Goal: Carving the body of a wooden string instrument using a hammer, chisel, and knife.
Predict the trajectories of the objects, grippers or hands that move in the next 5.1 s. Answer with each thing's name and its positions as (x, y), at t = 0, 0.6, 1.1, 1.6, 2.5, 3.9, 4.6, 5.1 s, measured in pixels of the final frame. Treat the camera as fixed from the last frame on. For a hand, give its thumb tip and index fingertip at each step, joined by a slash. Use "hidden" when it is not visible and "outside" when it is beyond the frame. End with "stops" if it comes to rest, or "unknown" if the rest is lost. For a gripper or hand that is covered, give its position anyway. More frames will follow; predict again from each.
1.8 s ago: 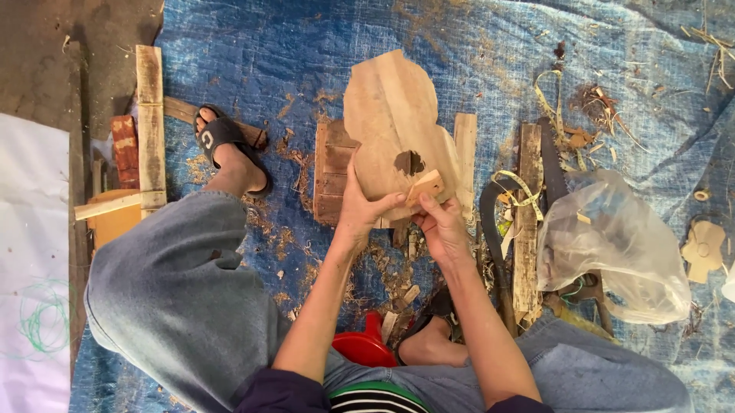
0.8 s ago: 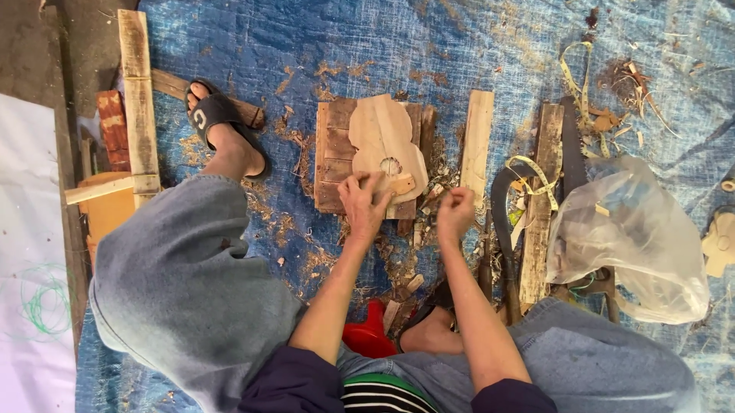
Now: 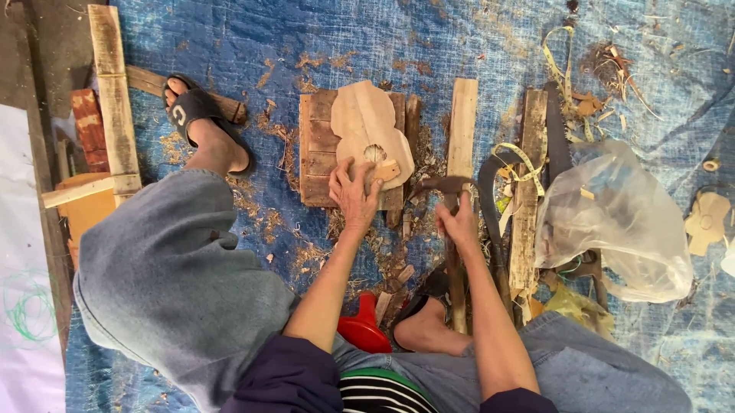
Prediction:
claw hammer with wooden handle: (452, 218) (434, 198) (439, 185) (452, 173) (431, 195) (438, 183) (426, 191) (411, 187)
left hand: (383, 178)/(374, 166) (381, 174)/(368, 176) (378, 173)/(367, 176) (380, 172)/(368, 174) (362, 167)/(355, 163) (358, 172)/(341, 183) (371, 174)/(364, 172) (371, 172)/(364, 171)
right hand: (435, 204)/(444, 199) (411, 180)/(419, 179) (412, 170)/(420, 166) (425, 150)/(432, 166) (415, 168)/(424, 170) (421, 164)/(430, 165) (407, 174)/(409, 182) (388, 179)/(394, 166)

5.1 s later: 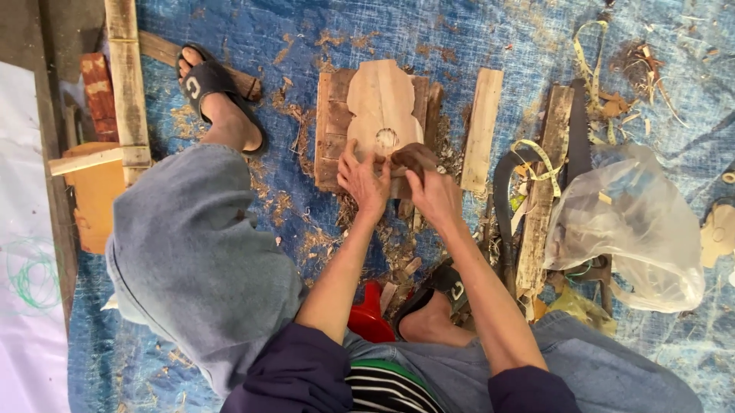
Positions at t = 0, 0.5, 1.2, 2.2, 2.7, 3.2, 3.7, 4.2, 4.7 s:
guitar-shaped wooden board with small block attached: (384, 115) (385, 117) (387, 117) (385, 115) (399, 131) (481, 124) (504, 132) (499, 130) (494, 163)
claw hammer with wooden handle: (430, 184) (480, 181) (472, 179) (480, 188) (463, 246) (471, 254) stops
left hand: (389, 164)/(382, 162) (393, 165)/(407, 156) (391, 163)/(383, 164) (376, 159)/(353, 146) (378, 159)/(378, 163) (425, 188)/(429, 179) (411, 235)/(420, 222) (473, 250)/(450, 205) (485, 264)/(464, 221)
right hand: (408, 173)/(415, 161) (465, 161)/(473, 156) (448, 151)/(461, 141) (463, 175)/(474, 165) (471, 213)/(470, 227) (529, 211)/(526, 193) (564, 241)/(550, 223) (560, 250)/(541, 228) (547, 232)/(535, 212)

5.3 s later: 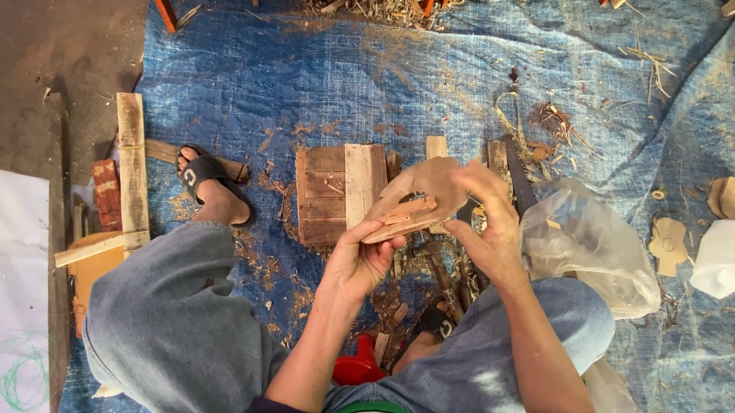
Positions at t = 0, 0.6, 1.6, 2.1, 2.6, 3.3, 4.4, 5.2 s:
guitar-shaped wooden board with small block attached: (416, 201) (422, 200) (395, 148) (392, 146) (343, 175) stops
left hand: (376, 223)/(381, 228) (370, 219)/(387, 224) (406, 232)/(393, 212) (406, 228)/(387, 208) (358, 206)/(343, 201) (355, 213)/(336, 229) (335, 212)/(330, 227) (336, 211)/(333, 227)
right hand: (446, 219)/(455, 178) (461, 239)/(445, 214) (421, 220)/(436, 193) (413, 218)/(426, 190) (426, 201)/(428, 187) (453, 188)/(451, 182) (469, 262)/(466, 262) (452, 233)/(449, 229)

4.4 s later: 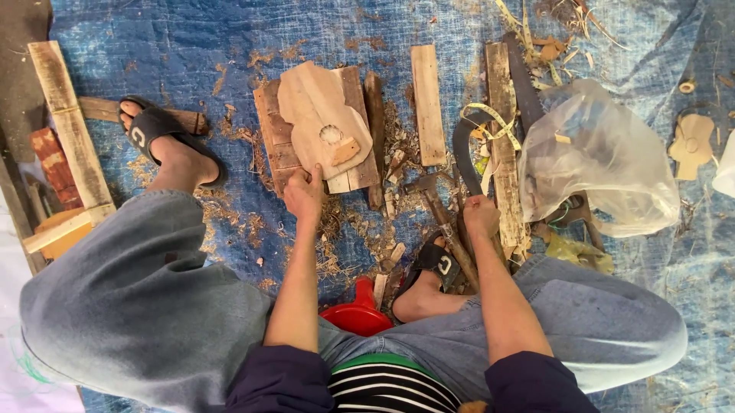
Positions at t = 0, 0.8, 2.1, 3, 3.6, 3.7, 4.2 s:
claw hammer with wooden handle: (440, 213) (440, 213) (440, 213) (449, 203) (486, 203) (486, 201) (485, 195)
short pale wooden slat: (428, 106) (428, 106) (428, 106) (428, 106) (428, 106) (428, 106) (424, 88)
right hand: (471, 202)/(469, 202) (452, 172)/(450, 168) (506, 190)/(507, 189) (439, 202)/(451, 194) (486, 198)/(502, 200) (490, 191)/(504, 195) (421, 162)/(441, 136)

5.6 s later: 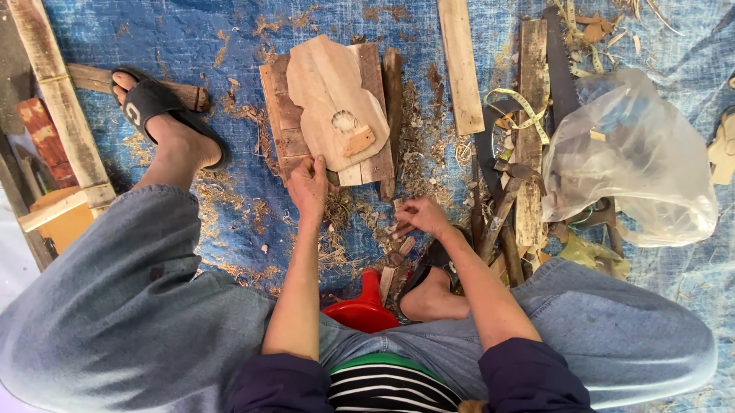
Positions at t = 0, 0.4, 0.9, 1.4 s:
right hand: (394, 217)/(400, 215) (466, 176)/(465, 173) (456, 171)/(451, 163) (414, 179)/(423, 134)

